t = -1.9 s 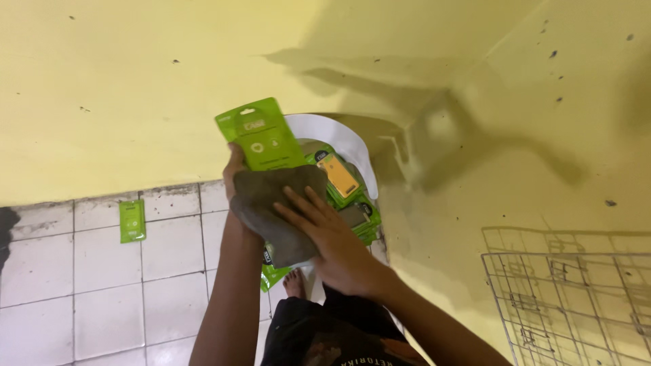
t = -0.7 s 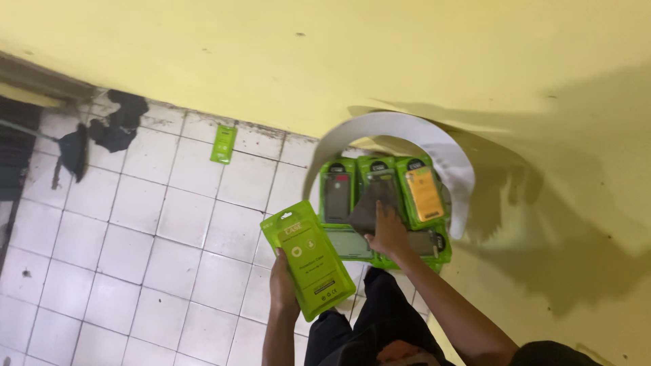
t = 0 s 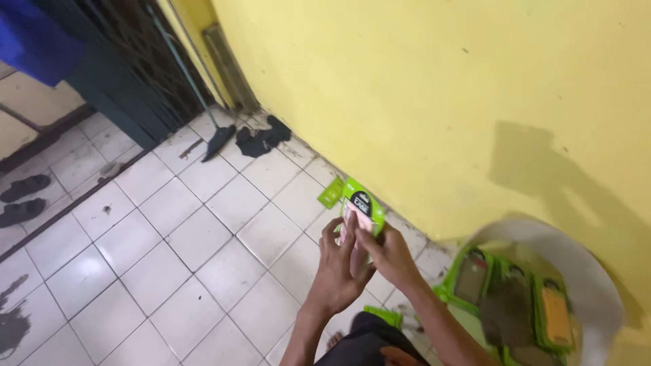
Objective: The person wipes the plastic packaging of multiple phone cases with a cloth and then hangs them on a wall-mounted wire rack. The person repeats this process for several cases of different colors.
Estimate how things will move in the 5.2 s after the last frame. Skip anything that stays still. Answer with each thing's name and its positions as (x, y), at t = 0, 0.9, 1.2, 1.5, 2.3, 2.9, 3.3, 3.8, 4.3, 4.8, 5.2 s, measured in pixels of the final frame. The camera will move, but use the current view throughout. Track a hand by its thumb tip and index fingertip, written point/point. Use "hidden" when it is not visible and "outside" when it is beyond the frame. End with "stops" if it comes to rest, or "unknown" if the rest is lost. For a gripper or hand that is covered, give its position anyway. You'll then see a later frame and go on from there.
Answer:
pink phone case in green package: (359, 224) (212, 115) (172, 39) outside outside outside outside hidden hidden hidden hidden
left hand: (372, 266)/(352, 217) (205, 130)/(196, 114) (165, 53)/(163, 34) outside outside outside (185, 28)/(195, 24) (254, 152)/(264, 158) (354, 246)/(363, 252) (471, 312)/(475, 312) (513, 320)/(513, 303)
right hand: (359, 232)/(356, 224) (228, 106)/(224, 109) (191, 36)/(193, 41) outside outside outside (207, 76)/(229, 72) (215, 226)/(240, 240) (311, 330)/(337, 344) outside (525, 357)/(517, 355)

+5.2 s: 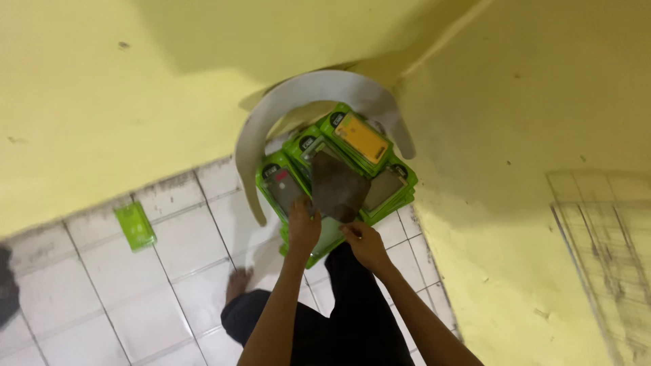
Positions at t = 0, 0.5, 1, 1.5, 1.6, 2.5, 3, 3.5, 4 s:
dark gray cloth: (337, 188) (334, 198) (372, 248) (414, 230) (429, 219) (426, 220) (336, 214) (339, 292) (418, 154)
black phone case in green package: (317, 155) (317, 155) (317, 155) (317, 155) (317, 155) (325, 186) (314, 204) (284, 254) (339, 237)
left hand: (318, 213)/(306, 200) (323, 204)/(307, 192) (375, 274)/(370, 242) (326, 211)/(316, 204) (323, 201)/(313, 199) (315, 209)/(310, 210) (365, 282)/(345, 231) (228, 317)/(263, 241) (321, 285)/(303, 230)
right hand: (346, 234)/(344, 231) (367, 224)/(363, 226) (391, 276)/(373, 240) (430, 219)/(418, 218) (446, 212)/(435, 208) (443, 208)/(432, 205) (352, 314)/(345, 274) outside (441, 272)/(423, 218)

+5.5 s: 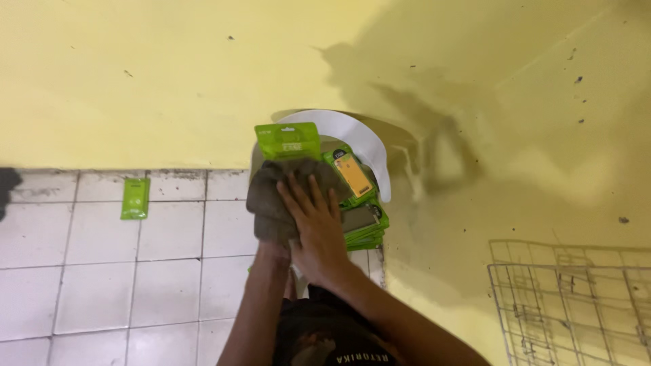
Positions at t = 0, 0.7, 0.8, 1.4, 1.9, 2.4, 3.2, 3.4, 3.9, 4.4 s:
dark gray cloth: (290, 198) (358, 210) (349, 217) (320, 208) (325, 212) stops
black phone case in green package: (289, 163) (295, 204) (298, 217) (285, 251) (223, 279) outside outside outside hidden hidden
left hand: (270, 193)/(286, 173) (275, 208)/(276, 204) (280, 217)/(278, 216) (265, 256)/(265, 251) (197, 298)/(198, 281) outside outside outside unknown
right hand: (298, 235)/(284, 182) (356, 195)/(360, 191) (347, 196)/(349, 195) (328, 216)/(335, 198) (234, 258)/(232, 242) (10, 342)/(5, 342) outside outside unknown

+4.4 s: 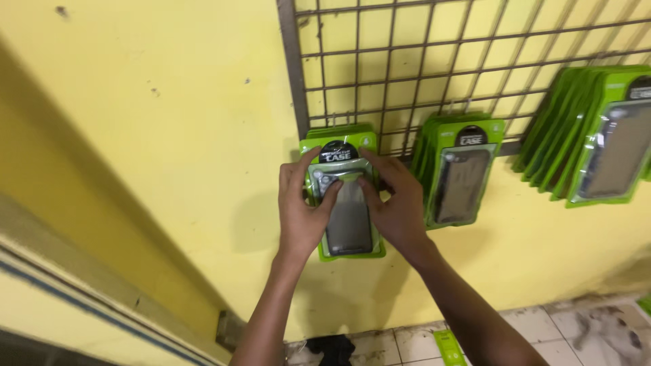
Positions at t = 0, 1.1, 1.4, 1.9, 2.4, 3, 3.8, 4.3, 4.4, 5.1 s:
black phone case in green package: (344, 198) (329, 207) (329, 207) hidden hidden hidden hidden hidden hidden hidden
left hand: (341, 184)/(320, 148) (375, 324)/(383, 314) outside outside outside outside outside outside outside outside
right hand: (361, 181)/(362, 149) (444, 341)/(443, 319) outside outside outside outside outside outside outside outside

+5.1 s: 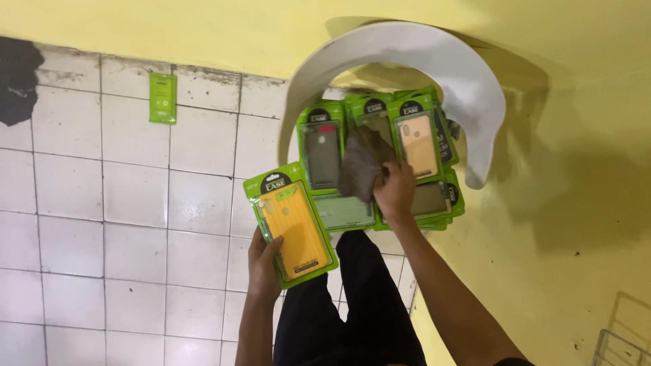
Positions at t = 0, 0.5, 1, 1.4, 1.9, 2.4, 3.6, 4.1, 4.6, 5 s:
dark gray cloth: (363, 163) (434, 209) (464, 298) (432, 336) (437, 325) outside outside (381, 341) (402, 299) (351, 333)
orange phone case in green package: (291, 228) (293, 232) (306, 239) (333, 291) (381, 291) (437, 329) hidden (290, 219) (345, 295) (342, 318)
left hand: (279, 240)/(274, 219) (271, 257)/(269, 224) (279, 279)/(277, 231) (316, 357)/(331, 336) outside/(379, 343) outside (301, 325)/(338, 270) (223, 238)/(256, 203) (360, 351)/(337, 276) (318, 324)/(365, 276)
right hand: (381, 176)/(385, 168) (479, 226)/(457, 194) (537, 329)/(484, 280) outside/(430, 344) outside/(442, 333) outside outside (420, 338)/(395, 313) (410, 358)/(385, 308) outside/(362, 330)

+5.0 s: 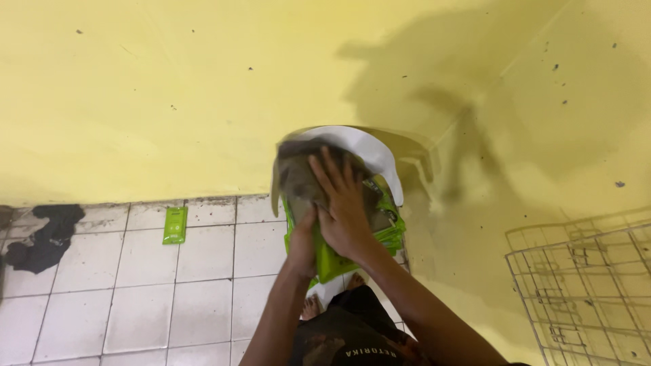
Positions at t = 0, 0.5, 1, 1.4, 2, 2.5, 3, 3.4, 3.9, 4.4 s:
dark gray cloth: (320, 183) (295, 203) (365, 212) (338, 209) (329, 211) (329, 211) hidden hidden hidden hidden
orange phone case in green package: (328, 244) (281, 175) (304, 241) (313, 252) (276, 250) (159, 323) outside outside outside outside
left hand: (310, 204)/(330, 197) (270, 179)/(296, 163) (283, 229)/(300, 229) (292, 242)/(310, 240) (273, 251)/(279, 241) (128, 345)/(101, 331) outside outside outside outside
right hand: (321, 199)/(319, 162) (296, 244)/(283, 207) (364, 213)/(369, 218) (341, 218)/(348, 219) (286, 236)/(286, 231) (170, 297)/(165, 303) outside outside outside outside

